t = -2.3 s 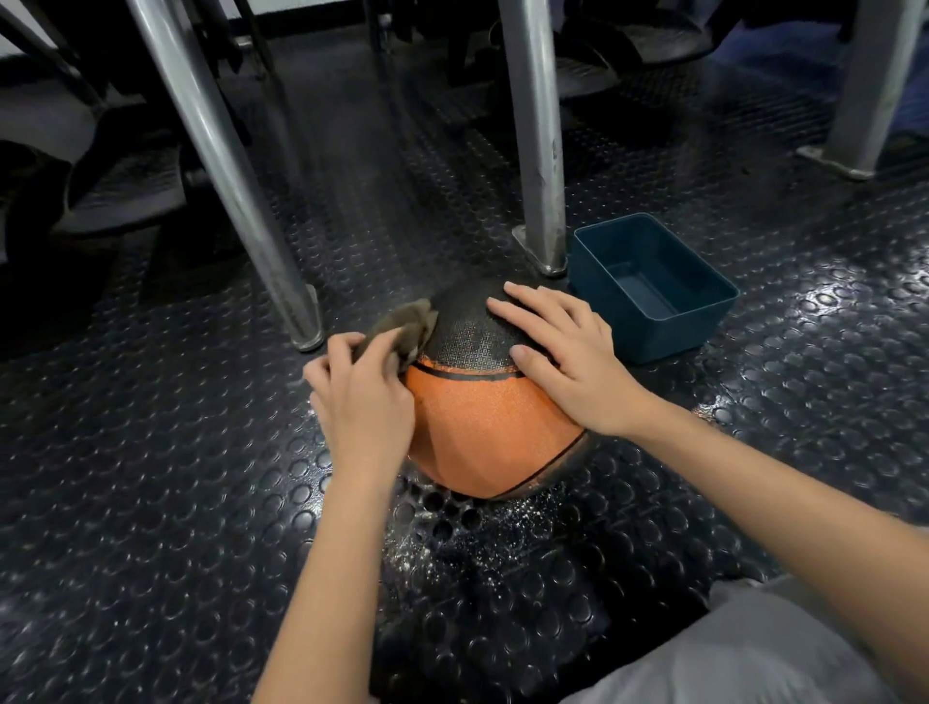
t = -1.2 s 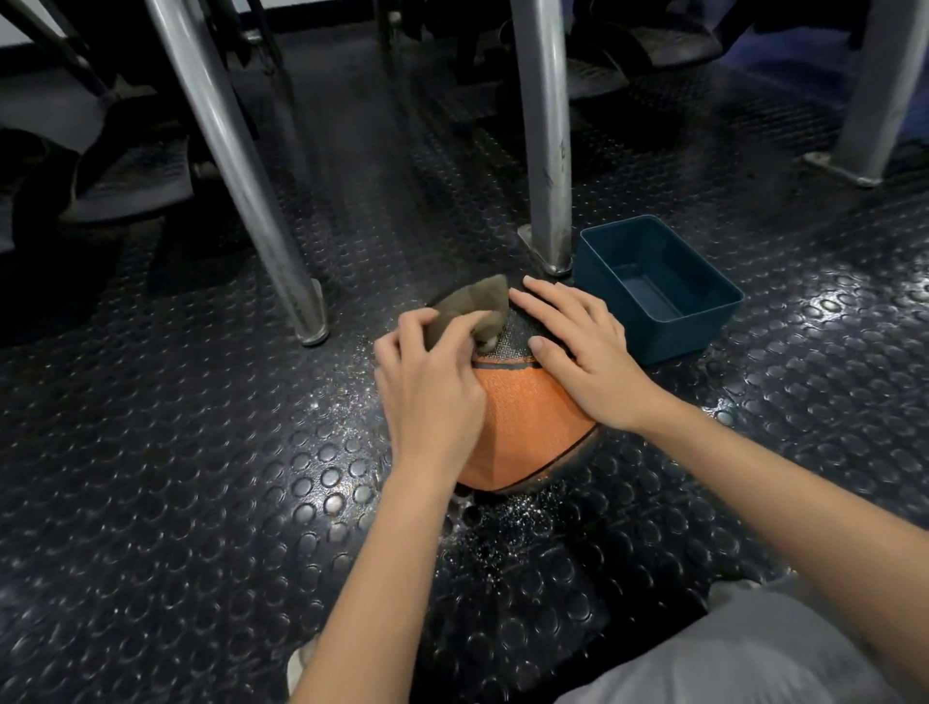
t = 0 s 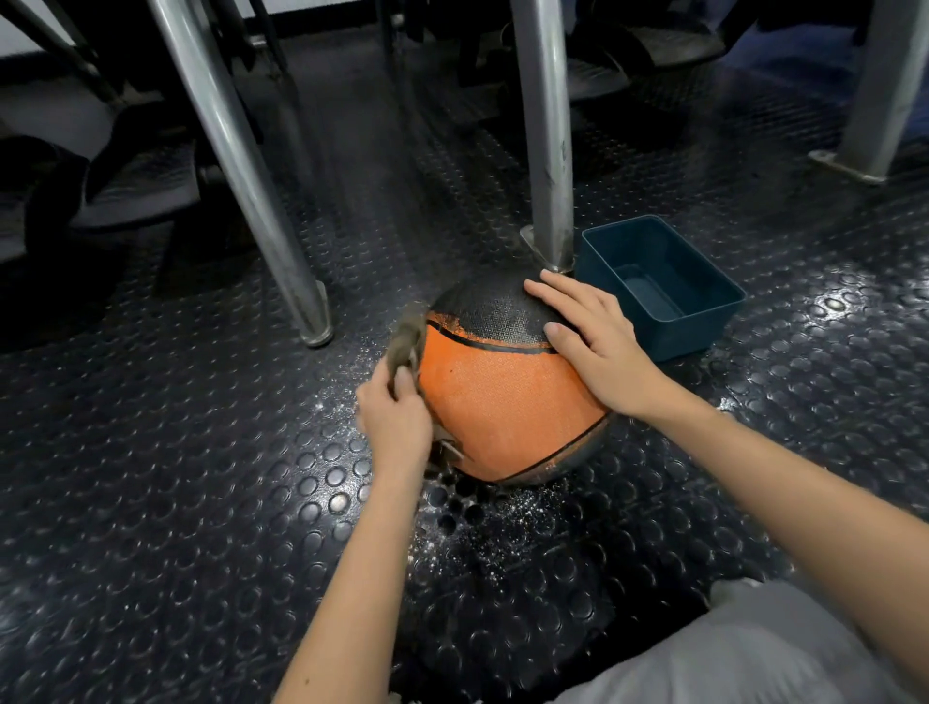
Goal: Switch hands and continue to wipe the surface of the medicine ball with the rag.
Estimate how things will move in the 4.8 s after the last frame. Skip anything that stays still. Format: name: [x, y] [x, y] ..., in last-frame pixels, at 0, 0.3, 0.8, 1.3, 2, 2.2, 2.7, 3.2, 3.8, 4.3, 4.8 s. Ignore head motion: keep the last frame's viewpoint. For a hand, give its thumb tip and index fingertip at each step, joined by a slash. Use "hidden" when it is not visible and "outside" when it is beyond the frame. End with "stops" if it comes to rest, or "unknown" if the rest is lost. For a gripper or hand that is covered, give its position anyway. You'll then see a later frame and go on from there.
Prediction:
orange and black medicine ball: [515, 380] [517, 377] [517, 376] [524, 374] [533, 370] [540, 368] [537, 371] [541, 367] [547, 366] [546, 364] [522, 375]
frayed olive-brown rag: [409, 360] [420, 322] [406, 307] [415, 367] [455, 321] [502, 356] [476, 317] [492, 331] [500, 315] [439, 397] [414, 405]
left hand: [397, 369]/[411, 353] [403, 328]/[414, 306] [401, 340]/[403, 310] [413, 370]/[416, 353] [459, 353]/[462, 321] [501, 401]/[518, 370] [469, 348]/[482, 313] [478, 354]/[492, 324] [484, 340]/[495, 309] [429, 382]/[438, 370] [406, 395]/[416, 376]
right hand: [548, 320]/[528, 278] [554, 315]/[533, 275] [558, 311]/[537, 271] [566, 309]/[541, 270] [577, 302]/[552, 266] [586, 283]/[565, 261] [573, 292]/[547, 267] [582, 286]/[559, 262] [594, 284]/[568, 264] [600, 282]/[572, 262] [558, 293]/[532, 270]

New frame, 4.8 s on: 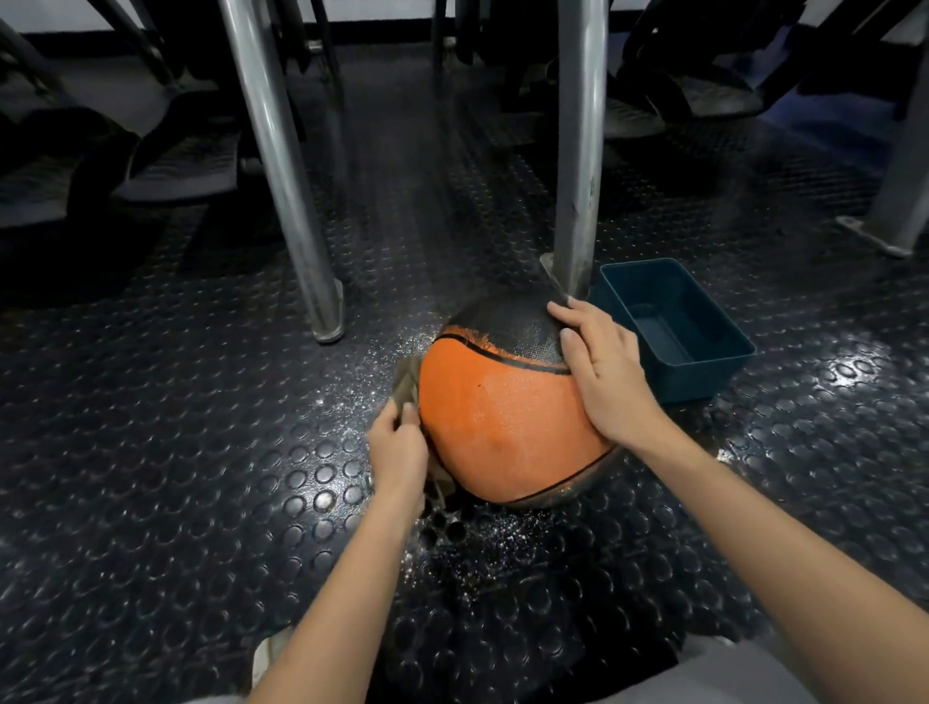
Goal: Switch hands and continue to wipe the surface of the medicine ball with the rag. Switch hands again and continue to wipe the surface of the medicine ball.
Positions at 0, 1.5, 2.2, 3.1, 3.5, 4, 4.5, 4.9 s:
orange and black medicine ball: [523, 399] [503, 399] [510, 401] [510, 403] [510, 407] [506, 410] stops
frayed olive-brown rag: [414, 414] [588, 378] [610, 369] [612, 361] [616, 367] [594, 373] [579, 377] [597, 386]
left hand: [407, 403]/[419, 386] [516, 369]/[475, 305] [555, 406]/[497, 309] [551, 409]/[493, 310] [565, 418]/[500, 315] [558, 422]/[501, 317] [555, 419]/[494, 316] [561, 411]/[488, 312]
right hand: [568, 325]/[546, 299] [556, 356]/[552, 314] [606, 340]/[579, 319] [610, 326]/[580, 317] [615, 326]/[573, 311] [587, 322]/[548, 309] [573, 334]/[538, 321] [593, 343]/[561, 324]

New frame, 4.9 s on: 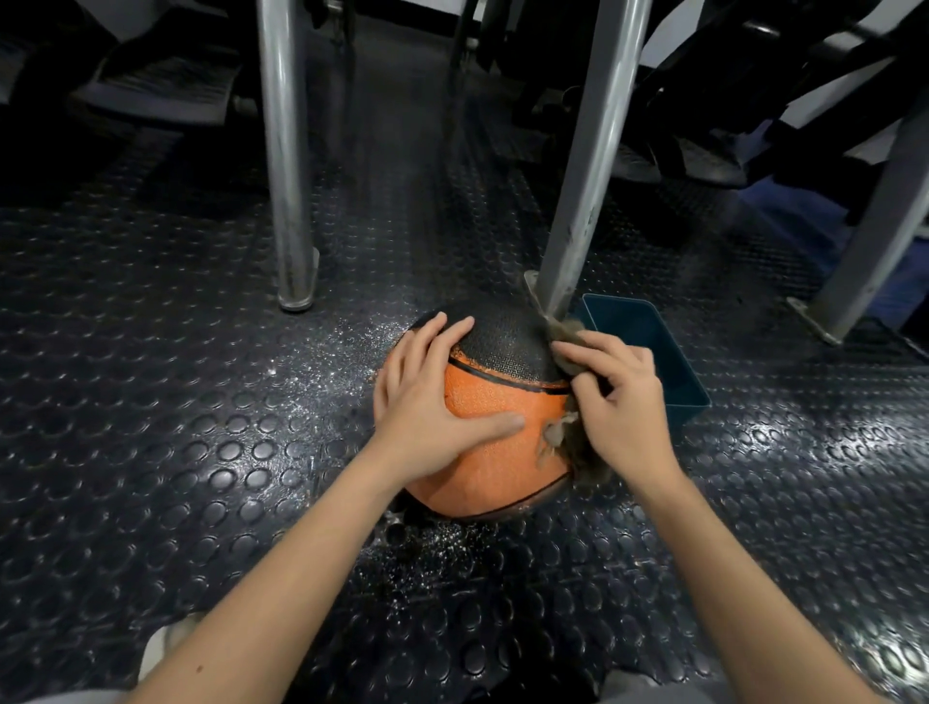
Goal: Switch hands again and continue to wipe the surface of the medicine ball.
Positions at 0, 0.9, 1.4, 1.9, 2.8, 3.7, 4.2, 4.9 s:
orange and black medicine ball: [480, 411] [467, 397] [471, 402] [474, 403] [472, 400] [469, 399] [461, 412] [461, 407]
frayed olive-brown rag: [573, 409] [573, 403] [512, 386] [522, 400] [545, 386] [571, 393] [536, 420] [509, 427]
left hand: [540, 428]/[482, 313] [499, 386]/[433, 314] [504, 426]/[463, 311] [512, 430]/[467, 313] [514, 430]/[467, 310] [504, 397]/[455, 321] [490, 424]/[448, 310] [490, 419]/[431, 309]
right hand: [577, 365]/[549, 340] [579, 370]/[561, 339] [516, 382]/[493, 347] [526, 378]/[504, 347] [569, 374]/[531, 339] [597, 371]/[563, 333] [542, 362]/[519, 337] [523, 398]/[495, 375]

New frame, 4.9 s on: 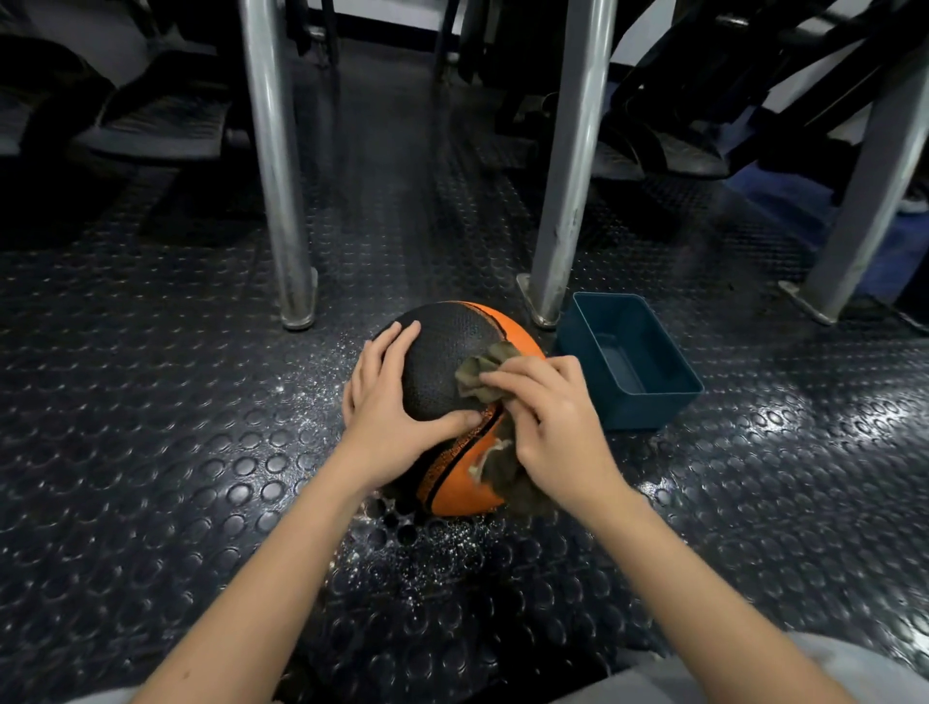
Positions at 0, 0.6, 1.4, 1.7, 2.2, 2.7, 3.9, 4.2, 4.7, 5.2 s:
orange and black medicine ball: [457, 408] [459, 405] [462, 408] [460, 407] [461, 411] [463, 413] [469, 413] [451, 428] [460, 444] [446, 426]
frayed olive-brown rag: [504, 424] [517, 416] [507, 444] [533, 416] [492, 429] [498, 422] [550, 417] [530, 423] [521, 452] [530, 454]
left hand: [483, 416]/[424, 318] [490, 413]/[432, 313] [493, 415]/[437, 314] [495, 417]/[442, 314] [494, 428]/[454, 325] [490, 433]/[455, 330] [496, 400]/[458, 317] [471, 404]/[443, 320] [502, 449]/[471, 337] [452, 388]/[415, 317]
right hand: [515, 395]/[488, 375] [533, 367]/[508, 350] [521, 410]/[498, 392] [547, 364]/[527, 348] [513, 387]/[486, 374] [516, 379]/[489, 366] [563, 363]/[543, 344] [532, 380]/[503, 381] [532, 402]/[497, 397] [552, 418]/[533, 400]

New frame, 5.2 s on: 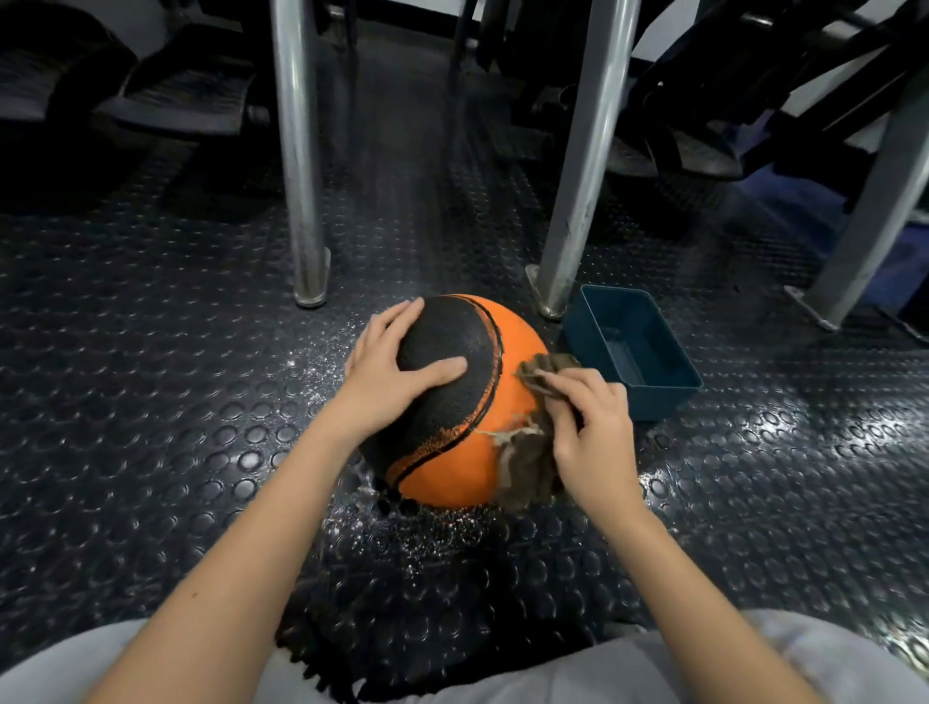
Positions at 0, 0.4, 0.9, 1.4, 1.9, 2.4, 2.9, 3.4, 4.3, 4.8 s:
orange and black medicine ball: [454, 401] [430, 386] [434, 391] [430, 390] [429, 386] [425, 383] [425, 384] [440, 384] [432, 391] [431, 389]
frayed olive-brown rag: [533, 433] [491, 389] [513, 382] [470, 397] [490, 372] [539, 376] [568, 392] [524, 398] [499, 389] [497, 403]
left hand: [463, 363]/[428, 296] [421, 324]/[428, 300] [449, 334]/[441, 304] [447, 329]/[440, 301] [443, 319]/[432, 293] [435, 318]/[423, 293] [428, 319]/[417, 292] [463, 328]/[450, 296] [448, 339]/[435, 304] [448, 338]/[433, 301]
right hand: [555, 399]/[538, 381] [479, 395]/[474, 348] [530, 373]/[509, 333] [506, 392]/[472, 365] [519, 374]/[490, 338] [571, 386]/[548, 343] [583, 415]/[571, 371] [550, 421]/[523, 379] [525, 366]/[489, 341] [523, 380]/[491, 354]

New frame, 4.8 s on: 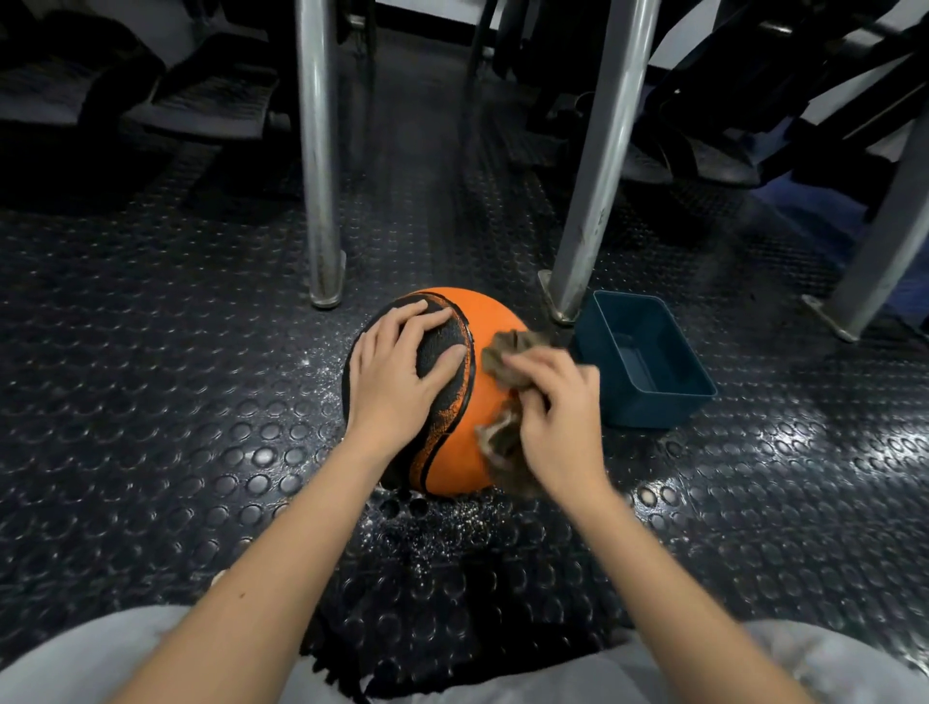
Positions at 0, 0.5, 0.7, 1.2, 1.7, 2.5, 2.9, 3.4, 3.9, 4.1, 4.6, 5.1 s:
orange and black medicine ball: [444, 390] [452, 393] [454, 397] [470, 408] [475, 422] [479, 434] [459, 429] [471, 436] stops
frayed olive-brown rag: [509, 406] [528, 392] [610, 389] [575, 372] [557, 419] [561, 440] [541, 427] [565, 416] [613, 422] [556, 398] [580, 420] [607, 424]
left hand: [462, 340]/[448, 304] [472, 352]/[470, 312] [470, 368]/[469, 319] [491, 401]/[504, 354] [506, 378]/[497, 327] [450, 359]/[493, 344] [481, 348]/[442, 338] [499, 373]/[480, 337] [501, 370]/[490, 333] [494, 372]/[484, 331] [501, 374]/[489, 333] [516, 377]/[497, 334]
right hand: [535, 384]/[504, 357] [558, 383]/[512, 363] [639, 378]/[603, 351] [607, 355]/[565, 319] [586, 392]/[536, 365] [591, 405]/[532, 386] [578, 408]/[519, 385] [599, 402]/[541, 383] [638, 394]/[587, 369] [589, 387]/[534, 361] [603, 405]/[552, 383] [625, 394]/[580, 374]

